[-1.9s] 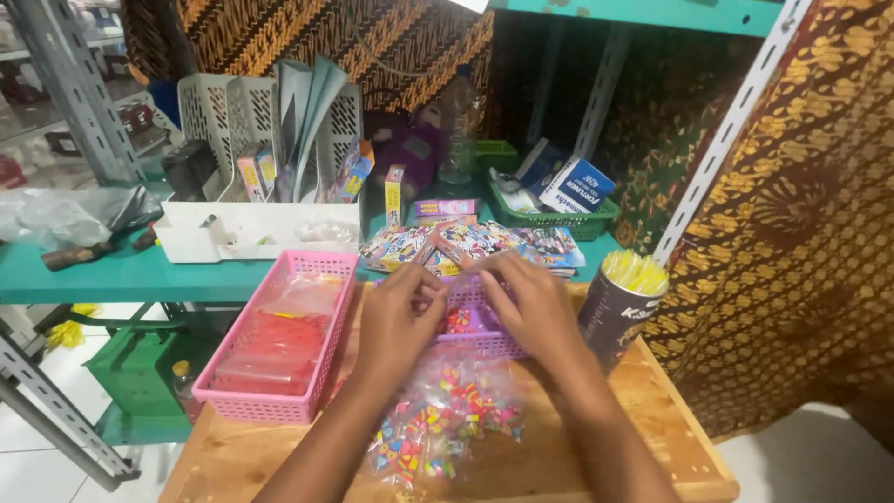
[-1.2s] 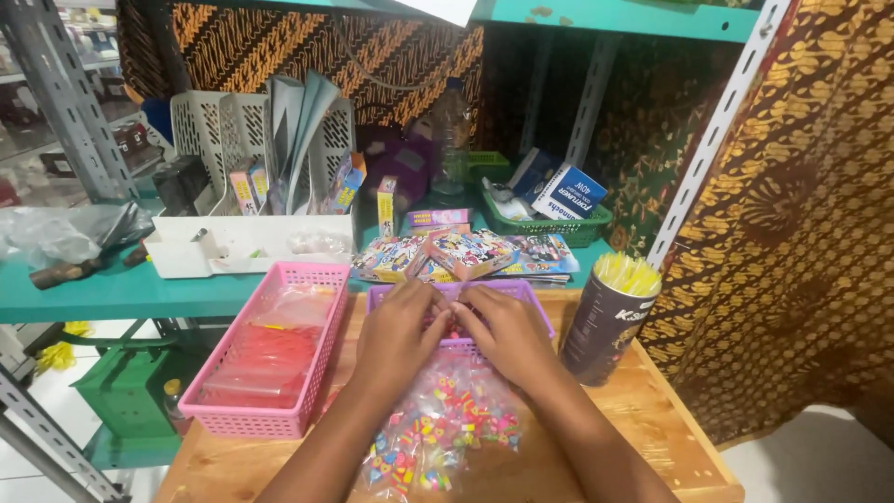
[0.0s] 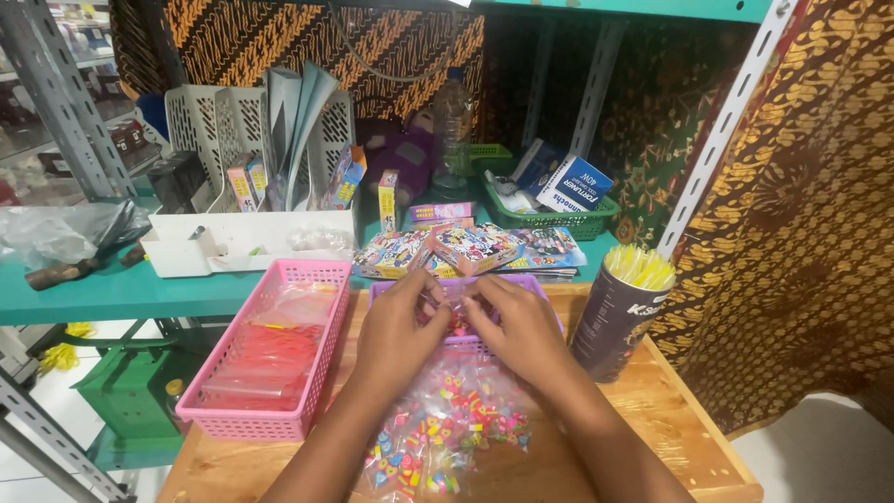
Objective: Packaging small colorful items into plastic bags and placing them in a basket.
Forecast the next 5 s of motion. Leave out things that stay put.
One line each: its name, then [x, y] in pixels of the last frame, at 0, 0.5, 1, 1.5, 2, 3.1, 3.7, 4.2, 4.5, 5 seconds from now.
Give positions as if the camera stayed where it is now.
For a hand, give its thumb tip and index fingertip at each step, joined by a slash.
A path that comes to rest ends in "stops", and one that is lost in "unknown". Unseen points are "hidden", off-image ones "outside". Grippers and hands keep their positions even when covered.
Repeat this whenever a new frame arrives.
small clear zip bag: [448, 298] [460, 302] [467, 298] [465, 305] [464, 308] [449, 303] [455, 310] [466, 310] [466, 302] [469, 300]
left hand: [445, 310]/[440, 303] [456, 326]/[472, 281] [464, 307]/[471, 277] [469, 322]/[469, 268] [463, 317]/[471, 279] [463, 323]/[452, 286] [461, 330]/[449, 304] [478, 334]/[465, 298] [472, 324]/[460, 293] [473, 318]/[458, 294]
right hand: [466, 304]/[469, 306] [477, 304]/[463, 303] [469, 302]/[475, 276] [476, 299]/[472, 286] [470, 308]/[454, 316] [466, 309]/[441, 307] [467, 311]/[447, 321] [499, 293]/[458, 306] [489, 293]/[460, 317] [483, 291]/[455, 320]

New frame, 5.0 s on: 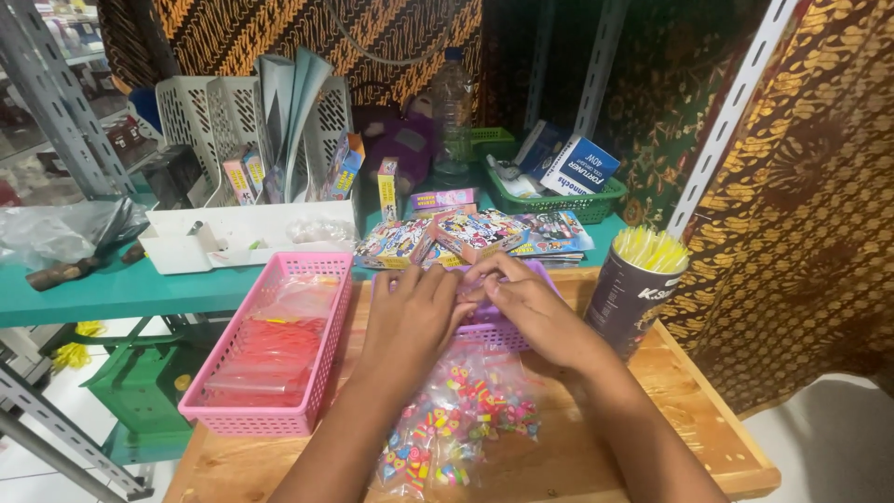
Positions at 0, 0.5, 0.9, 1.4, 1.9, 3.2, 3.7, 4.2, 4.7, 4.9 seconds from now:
small clear zip bag: [469, 289] [434, 289] [426, 279] [430, 282] [429, 284] [432, 284] [434, 284] [439, 285] stops
tiny colorful bead: hidden hidden hidden hidden hidden hidden hidden [463, 258] [456, 276] [452, 279]
left hand: [474, 308]/[459, 283] [452, 292]/[427, 276] [442, 281]/[422, 275] [444, 282]/[423, 277] [442, 281]/[417, 276] [448, 292]/[424, 270] [446, 295]/[426, 270] [458, 300]/[436, 280] stops
right hand: [483, 280]/[455, 311] [479, 295]/[500, 316] [462, 312]/[476, 308] [436, 307]/[438, 318] [437, 283]/[451, 327] [465, 281]/[447, 279] [468, 278]/[451, 274] [473, 267]/[467, 247] [460, 277]/[456, 269] [455, 281]/[451, 273]

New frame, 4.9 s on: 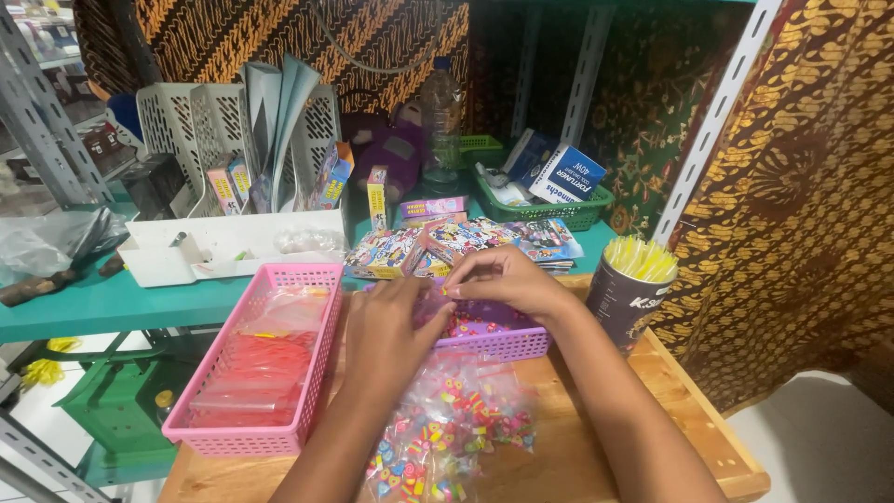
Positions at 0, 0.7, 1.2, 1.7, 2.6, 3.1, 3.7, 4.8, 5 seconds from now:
small clear zip bag: [433, 300] [414, 291] [416, 293] [415, 288] [416, 289] [417, 290] [417, 291] [426, 293] [427, 293]
left hand: [449, 310]/[433, 289] [437, 291]/[414, 281] [437, 292]/[414, 286] [430, 285]/[410, 280] [430, 286]/[412, 284] [432, 286]/[413, 283] [432, 286]/[412, 283] [446, 305]/[423, 291] [448, 305]/[424, 291]
right hand: [449, 292]/[445, 284] [457, 331]/[447, 330] [460, 342]/[448, 333] [435, 325]/[443, 341] [434, 301]/[452, 333] [440, 314]/[451, 339] [436, 305]/[450, 328] [439, 290]/[437, 272] [438, 286]/[435, 276]

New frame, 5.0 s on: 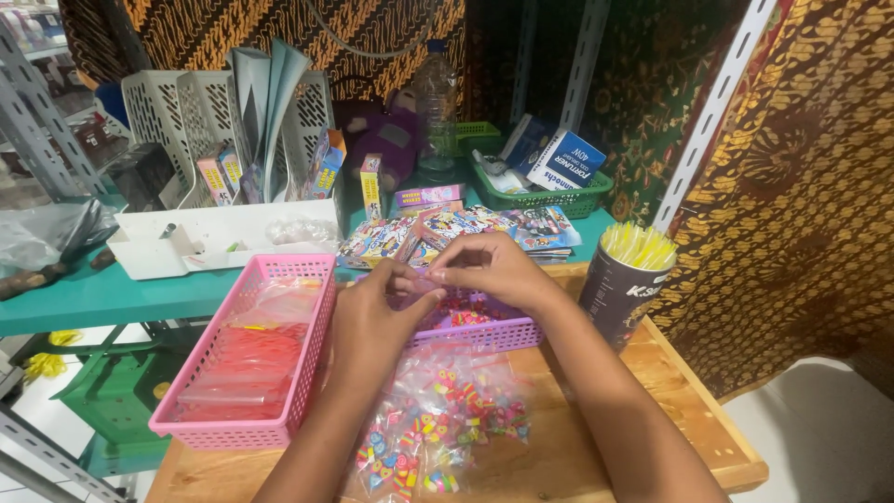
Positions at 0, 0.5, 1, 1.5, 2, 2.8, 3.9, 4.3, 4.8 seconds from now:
small clear zip bag: [420, 285] [422, 283] [423, 266] [421, 262] [417, 258] [420, 267] [416, 269] [423, 280] [426, 282]
tiny colorful bead: hidden hidden hidden hidden hidden hidden hidden [443, 271] [444, 251]
left hand: [442, 297]/[418, 283] [433, 275]/[407, 268] [426, 297]/[414, 271] [424, 297]/[415, 289] [418, 293]/[408, 282] [422, 292]/[412, 282] [419, 293]/[419, 276] [422, 283]/[423, 292] [419, 284]/[426, 279]
right hand: [432, 278]/[429, 267] [434, 288]/[431, 291] [440, 271]/[432, 269] [437, 297]/[427, 283] [450, 288]/[448, 297] [455, 319]/[442, 314] [455, 326]/[442, 318] [448, 281]/[437, 262] [450, 259]/[442, 239]

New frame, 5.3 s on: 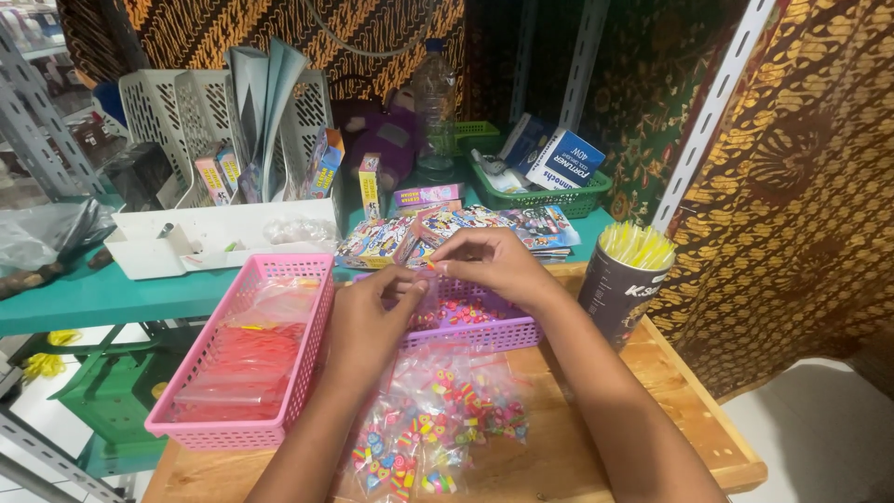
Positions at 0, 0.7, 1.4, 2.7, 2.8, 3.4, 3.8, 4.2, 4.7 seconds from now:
small clear zip bag: [425, 292] [425, 297] [427, 279] [419, 266] [419, 266] [409, 266] stops
left hand: [424, 288]/[427, 282] [426, 288]/[424, 284] [421, 281]/[422, 264] [422, 301]/[421, 290] [423, 301]/[422, 289] [416, 299]/[405, 274] [419, 294]/[412, 276] [416, 295]/[413, 272] [420, 291]/[419, 285]
right hand: [436, 269]/[430, 256] [435, 281]/[420, 273] [438, 267]/[434, 238] [434, 297]/[426, 299] [435, 295]/[426, 296] [444, 313]/[452, 311] [450, 323]/[453, 319] [443, 314]/[455, 314] [459, 243]/[449, 253]

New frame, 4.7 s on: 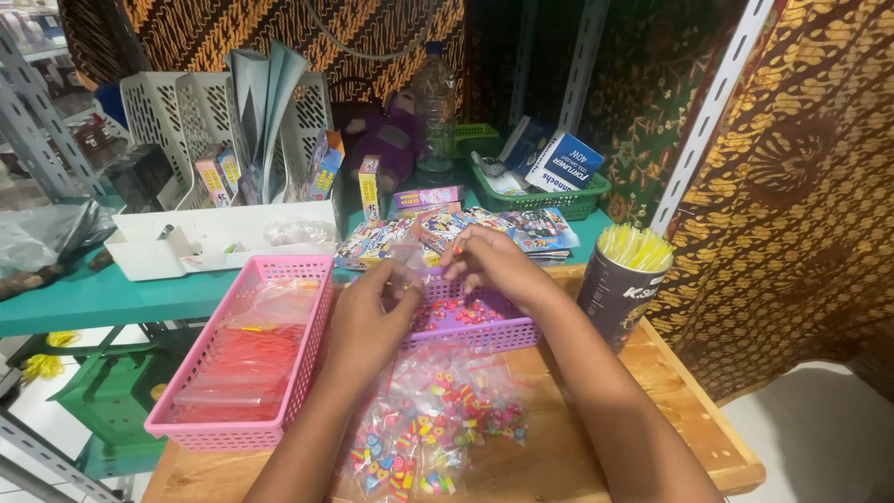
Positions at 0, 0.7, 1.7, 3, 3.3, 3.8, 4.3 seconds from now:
small clear zip bag: [409, 268] [422, 288] [424, 298] [429, 290] [429, 290] [431, 283] [419, 276]
tiny colorful bead: [458, 247] [432, 278] hidden hidden hidden hidden hidden
right hand: [458, 244]/[448, 254] [438, 272]/[432, 278] [431, 276]/[425, 274] [433, 283]/[424, 235] [432, 281]/[421, 234] [425, 294]/[416, 263] [432, 287]/[422, 284]

